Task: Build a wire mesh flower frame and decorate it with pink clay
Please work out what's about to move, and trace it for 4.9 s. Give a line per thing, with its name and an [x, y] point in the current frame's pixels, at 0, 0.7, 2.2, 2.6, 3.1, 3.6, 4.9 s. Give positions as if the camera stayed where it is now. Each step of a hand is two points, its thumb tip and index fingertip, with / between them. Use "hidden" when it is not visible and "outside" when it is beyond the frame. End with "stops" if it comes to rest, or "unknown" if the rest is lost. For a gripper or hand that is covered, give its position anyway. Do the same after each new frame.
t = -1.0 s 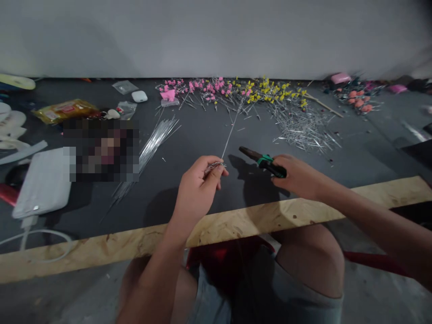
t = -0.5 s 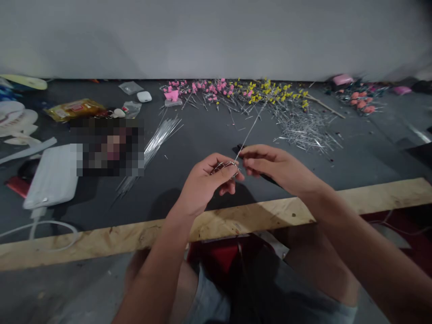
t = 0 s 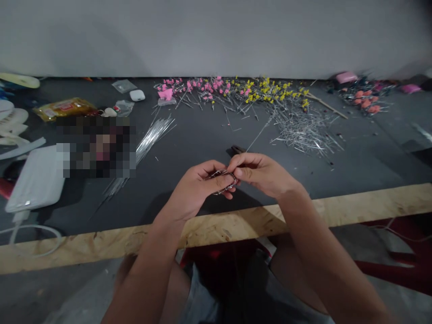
wire mesh frame with stem: [226, 179] [222, 174] [223, 170] [223, 166] [225, 163] [227, 162] [219, 166]
left hand: [236, 179]/[232, 177] [233, 176]/[227, 168] [228, 173]/[229, 169] [230, 169]/[228, 163] [230, 161]/[226, 160] [235, 163]/[230, 161] [228, 164]/[220, 161]
right hand: [235, 174]/[229, 172] [236, 181]/[236, 174] [230, 172]/[239, 169] [232, 166]/[237, 162] [234, 163]/[235, 156] [237, 163]/[239, 158] [237, 165]/[242, 165]

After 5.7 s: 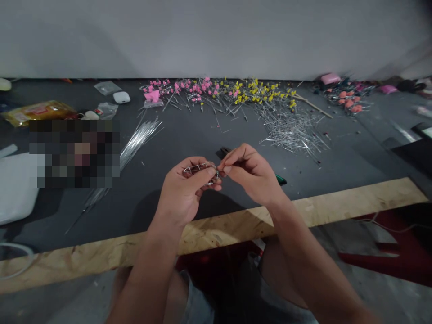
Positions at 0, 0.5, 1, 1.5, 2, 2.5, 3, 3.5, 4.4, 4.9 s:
green and black pliers: [251, 167] [251, 167] [251, 167] [247, 167] [249, 188] [239, 192] [236, 192] [230, 189] [205, 174] [206, 168]
wire mesh frame with stem: [206, 172] [201, 169] [195, 166] [181, 165] [188, 161] [188, 161] [186, 161] [187, 160] [158, 148] [163, 133]
left hand: [218, 170]/[210, 166] [213, 167]/[206, 164] [205, 162]/[198, 161] [190, 160]/[180, 158] [193, 156]/[187, 154] [195, 156]/[189, 154] [194, 156]/[188, 155] [192, 155]/[186, 153] [226, 177]/[209, 168] [221, 168]/[207, 163]
right hand: [224, 167]/[229, 166] [221, 168]/[227, 168] [227, 162]/[227, 156] [253, 183]/[253, 172] [254, 207]/[242, 197] [245, 214]/[227, 193] [242, 213]/[225, 195] [239, 210]/[227, 203] [211, 200]/[202, 183] [207, 194]/[198, 176]

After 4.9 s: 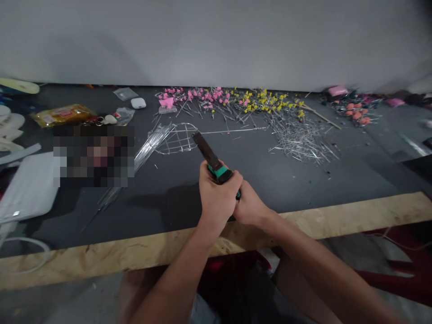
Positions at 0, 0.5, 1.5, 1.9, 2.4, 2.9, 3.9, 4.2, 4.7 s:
green and black pliers: [220, 173] [238, 179] [262, 162] [264, 166] stops
wire mesh frame with stem: [181, 138] [194, 148] [206, 164] [221, 174] [221, 174] [219, 179] [220, 168] stops
left hand: [235, 174]/[222, 168] [190, 155]/[194, 146] [212, 160]/[205, 156] [227, 171]/[219, 168] [233, 176]/[222, 172] [231, 181]/[220, 175] [209, 171]/[210, 169] [210, 173]/[213, 172] [207, 170]/[209, 170]
right hand: [220, 199]/[211, 180] [237, 200]/[237, 177] [260, 174]/[259, 172] [238, 174]/[237, 163] [232, 173]/[232, 174] [231, 179]/[232, 179] [234, 168]/[235, 171] stops

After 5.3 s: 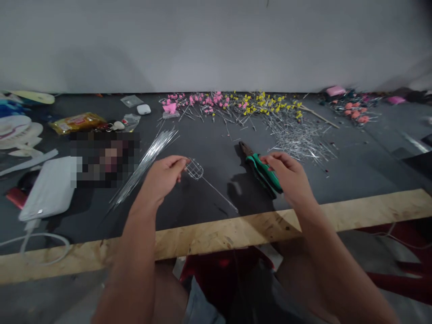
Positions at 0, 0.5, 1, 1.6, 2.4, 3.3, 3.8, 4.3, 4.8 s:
green and black pliers: [259, 168] [258, 166] [257, 163] [259, 171] [250, 178] [266, 165] [255, 172] [241, 175] [233, 179]
wire mesh frame with stem: [196, 170] [205, 176] stops
single thin wire strand: hidden hidden hidden [177, 151] [196, 153] [225, 140] [212, 150] [203, 154] [195, 155]
left hand: [187, 162]/[191, 163] [155, 160]/[151, 156] [146, 161]/[148, 159] [174, 154]/[181, 150] [195, 158]/[199, 155] [172, 145]/[155, 136] [210, 155]/[208, 149] [207, 153]/[209, 152] [199, 154]/[200, 153]
right hand: [267, 158]/[264, 161] [255, 182]/[257, 170] [254, 178]/[256, 169] [259, 182]/[255, 177] [248, 185]/[243, 183] [254, 176]/[252, 168] [248, 187]/[243, 177] [235, 188]/[234, 183] [228, 190]/[226, 183]

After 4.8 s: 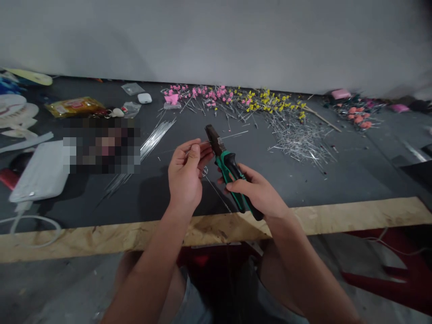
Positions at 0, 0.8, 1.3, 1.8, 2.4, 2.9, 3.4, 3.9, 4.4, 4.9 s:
green and black pliers: [231, 172] [243, 176] [237, 180] [237, 179] [252, 172] [259, 164] [259, 159] stops
single thin wire strand: [194, 146] [204, 150] [201, 157] [201, 161] [173, 147] [201, 156] [218, 164] [207, 163] [206, 163] [212, 167]
left hand: [198, 145]/[199, 144] [203, 152]/[202, 151] [212, 156]/[211, 155] [215, 158]/[216, 155] [183, 144]/[182, 147] [211, 157]/[212, 156] [233, 173]/[232, 173] [221, 164]/[218, 163] [218, 164]/[215, 163] [215, 167]/[215, 168]
right hand: [225, 184]/[224, 177] [237, 188]/[236, 184] [233, 196]/[231, 187] [236, 196]/[230, 191] [246, 180]/[245, 179] [253, 167]/[255, 154] [247, 164]/[244, 174] [247, 159]/[241, 164] [245, 156]/[240, 161] [236, 163]/[234, 168]

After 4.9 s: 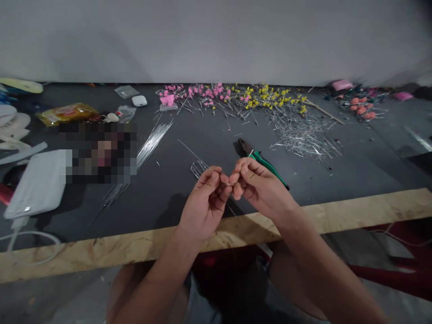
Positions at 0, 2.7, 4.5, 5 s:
single thin wire strand: [214, 171] [251, 164] [238, 161] [243, 156]
left hand: [218, 171]/[217, 172] [238, 215]/[240, 203] unknown
right hand: [240, 166]/[237, 171] [240, 161]/[233, 181] [237, 161]/[232, 168] [241, 159]/[236, 164]

